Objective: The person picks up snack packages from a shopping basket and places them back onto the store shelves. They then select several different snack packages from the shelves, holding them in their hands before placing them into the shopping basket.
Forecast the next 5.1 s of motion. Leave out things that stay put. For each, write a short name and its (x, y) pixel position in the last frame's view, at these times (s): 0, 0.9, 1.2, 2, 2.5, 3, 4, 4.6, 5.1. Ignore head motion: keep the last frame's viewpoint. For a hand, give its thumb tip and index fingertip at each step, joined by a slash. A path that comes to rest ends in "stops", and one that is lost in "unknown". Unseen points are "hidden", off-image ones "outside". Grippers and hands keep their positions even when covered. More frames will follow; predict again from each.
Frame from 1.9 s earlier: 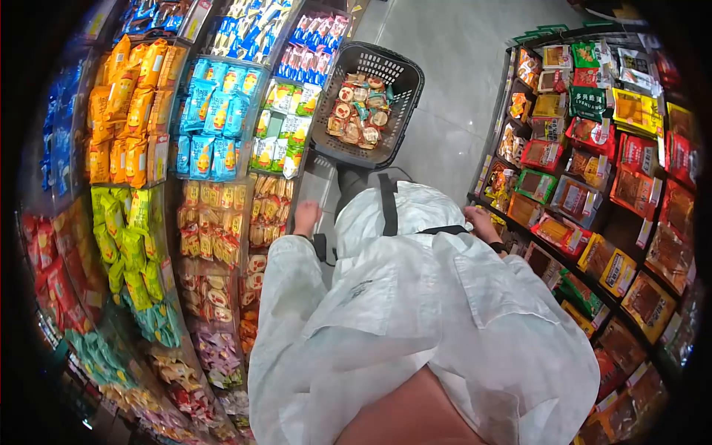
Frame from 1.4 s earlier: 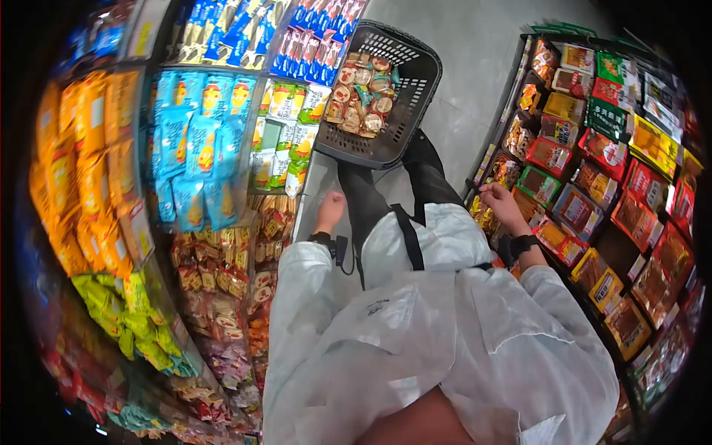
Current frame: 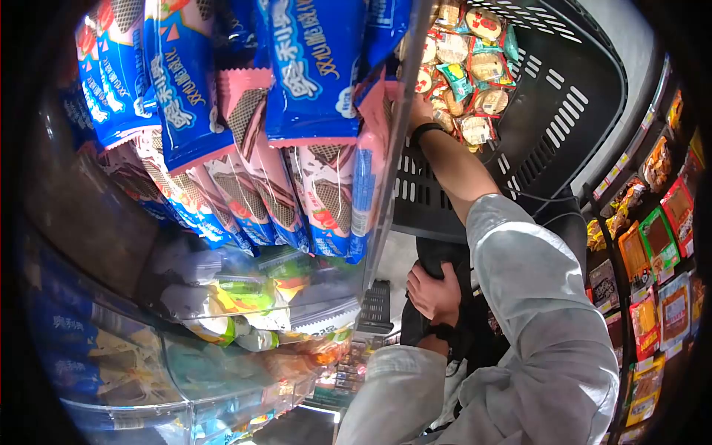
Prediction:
yellow biscuit pack with red edges: hidden hidden hidden hidden hidden hidden (446, 186) (569, 434) outside
yellow biscuit pack with red edges: hidden hidden hidden hidden hidden hidden (456, 202) (560, 436) outside
yellow biscuit pack with red edges: hidden hidden (473, 141) hidden hidden hidden (469, 220) (556, 439) outside
left hand: (444, 263)/(421, 264) (456, 261)/(433, 263) (458, 261)/(435, 263) (453, 263)/(429, 261) (448, 263)/(424, 260) (446, 262)/(422, 260) (444, 261)/(419, 260) (393, 320)/(399, 313) outside
right hand: (398, 120)/(395, 95) (463, 155)/(467, 128) (459, 131)/(463, 117) (402, 148)/(394, 111) (416, 161)/(406, 122) (421, 180)/(416, 143) (442, 214)/(441, 155) (558, 442)/(591, 428) outside

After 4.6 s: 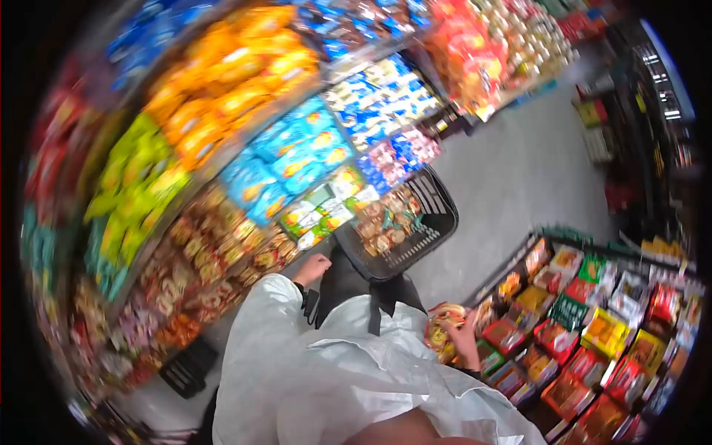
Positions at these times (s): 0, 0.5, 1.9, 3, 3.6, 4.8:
round rice cracker pack with red print: hidden (421, 313) (229, 387) (169, 288) stops
yellow biscuit pack with red edges: (447, 317) (423, 332) (246, 407) (199, 346) (210, 390) (302, 364)
yellow biscuit pack with red edges: (442, 332) (421, 341) (251, 412) (206, 356) (218, 399) (336, 372)
yellow biscuit pack with red edges: (441, 344) (424, 349) (260, 418) (213, 363) (225, 407) (343, 381)
left hand: (329, 262)/(328, 266) (332, 366)/(324, 349) (228, 406)/(225, 401) (166, 322)/(172, 316) (203, 389)/(210, 382) (303, 374)/(298, 360)
right hand: (443, 325)/(459, 310) (423, 340)/(425, 311) (251, 414)/(239, 403) (200, 352)/(197, 336) (214, 398)/(204, 380) (337, 369)/(333, 358)

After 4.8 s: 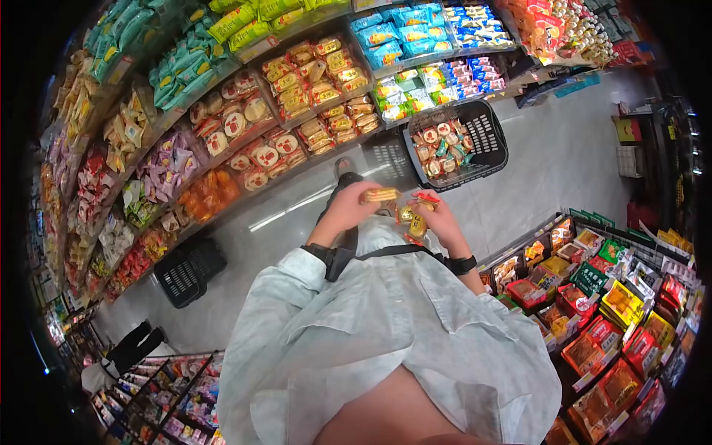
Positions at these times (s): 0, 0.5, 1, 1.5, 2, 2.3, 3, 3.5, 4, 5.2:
yellow biscuit pack with red edges: (380, 195) (306, 85) (312, 71) (309, 69) (310, 64) (312, 63) (309, 64) (311, 68) (304, 63) (311, 67)
yellow biscuit pack with red edges: (413, 214) (415, 145) (411, 117) (430, 86) (437, 92) (439, 111) (436, 112) (436, 109) (435, 107) (393, 59)
yellow biscuit pack with red edges: (417, 227) (426, 171) (422, 150) (438, 117) (444, 124) (445, 142) (441, 143) (441, 140) (440, 138) (417, 109)
left hand: (378, 207)/(376, 191) (310, 96)/(299, 97) (318, 86)/(315, 78) (310, 86)/(314, 79) (319, 71)/(311, 63) (322, 67)/(314, 57) (306, 60)/(305, 57) (319, 72)/(319, 66) (304, 77)/(306, 66) (325, 87)/(324, 78)
right hand: (416, 207)/(414, 196) (430, 149)/(432, 145) (429, 132)/(432, 128) (440, 100)/(441, 97) (451, 109)/(451, 109) (451, 124)/(453, 125) (450, 126)/(450, 126) (449, 122)/(450, 123) (446, 121)/(448, 122) (409, 94)/(411, 79)

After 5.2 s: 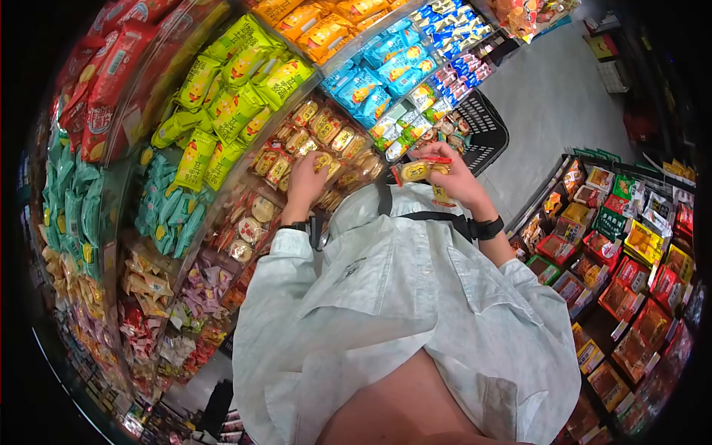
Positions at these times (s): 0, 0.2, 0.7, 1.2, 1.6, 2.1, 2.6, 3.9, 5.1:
yellow biscuit pack with red edges: (414, 171) (378, 175) (308, 175) (319, 167) (337, 175) (359, 208) hidden hidden hidden
yellow biscuit pack with red edges: (442, 194) (418, 190) (401, 191) (425, 220) (434, 224) (440, 228) (301, 154) (293, 176) (293, 176)
left hand: (326, 168)/(319, 156) (342, 178)/(333, 159) (324, 179)/(312, 166) (323, 185)/(320, 166) (333, 181)/(319, 164) (452, 244)/(448, 221) (311, 166)/(293, 151) (380, 213)/(381, 203) (441, 207)/(442, 214)
right hand: (427, 174)/(423, 155) (398, 177)/(387, 156) (382, 188)/(378, 159) (411, 213)/(411, 192) (443, 215)/(440, 208) (469, 233)/(461, 221) (488, 253)/(487, 256) (447, 307)/(444, 304) (523, 256)/(520, 257)

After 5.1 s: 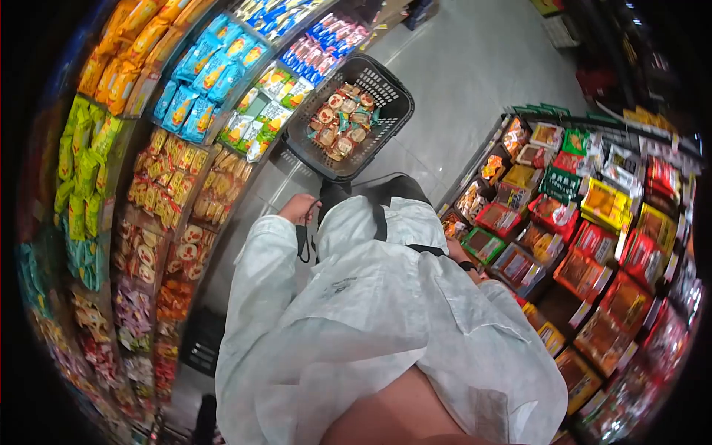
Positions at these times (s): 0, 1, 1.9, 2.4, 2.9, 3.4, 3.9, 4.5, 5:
left hand: (316, 199)/(318, 206) (361, 186)/(355, 200) (359, 192)/(354, 203) (364, 188)/(358, 199) (362, 189)/(357, 200) (362, 189)/(357, 199) stops
right hand: (438, 238)/(435, 239) (347, 129)/(349, 126) (348, 144)/(339, 140) (341, 156)/(335, 146) (344, 158)/(336, 152) (340, 161)/(335, 152) (339, 156)/(336, 146) (346, 151)/(346, 142) (338, 149)/(341, 143)

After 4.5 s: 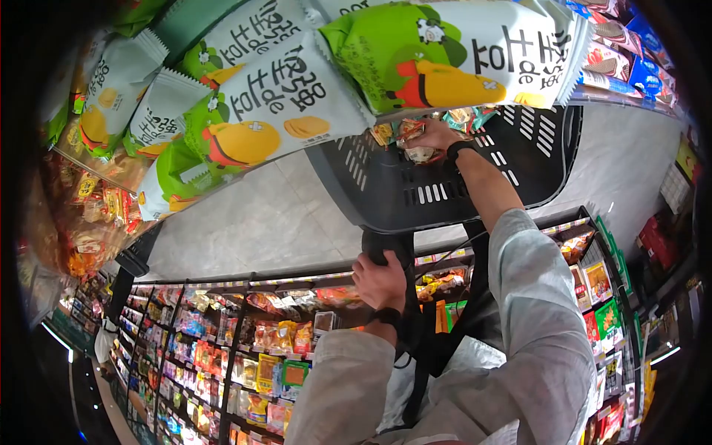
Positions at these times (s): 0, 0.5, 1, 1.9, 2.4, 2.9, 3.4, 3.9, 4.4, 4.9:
round rice cracker pack with red print: (421, 152) (413, 154) (509, 285) outside outside outside (193, 416) hidden hidden hidden
yellow biscuit packs with red edges: (409, 129) (405, 128) (519, 249) outside outside outside (211, 415) (137, 396) (83, 355) (63, 330)
round cracker pack with red edges: hidden hidden (508, 274) outside outside outside (225, 424) (143, 402) (90, 364) (70, 343)
left hand: (385, 251)/(367, 258) (392, 252)/(374, 257) (388, 258)/(368, 256) outside outside outside/(267, 439) (200, 417)/(195, 401) (126, 393)/(125, 377) (76, 355)/(74, 338) (54, 324)/(55, 318)
right hand: (409, 148)/(419, 126) (401, 144)/(411, 125) (516, 283)/(524, 223) outside outside outside (182, 434)/(176, 420) unknown

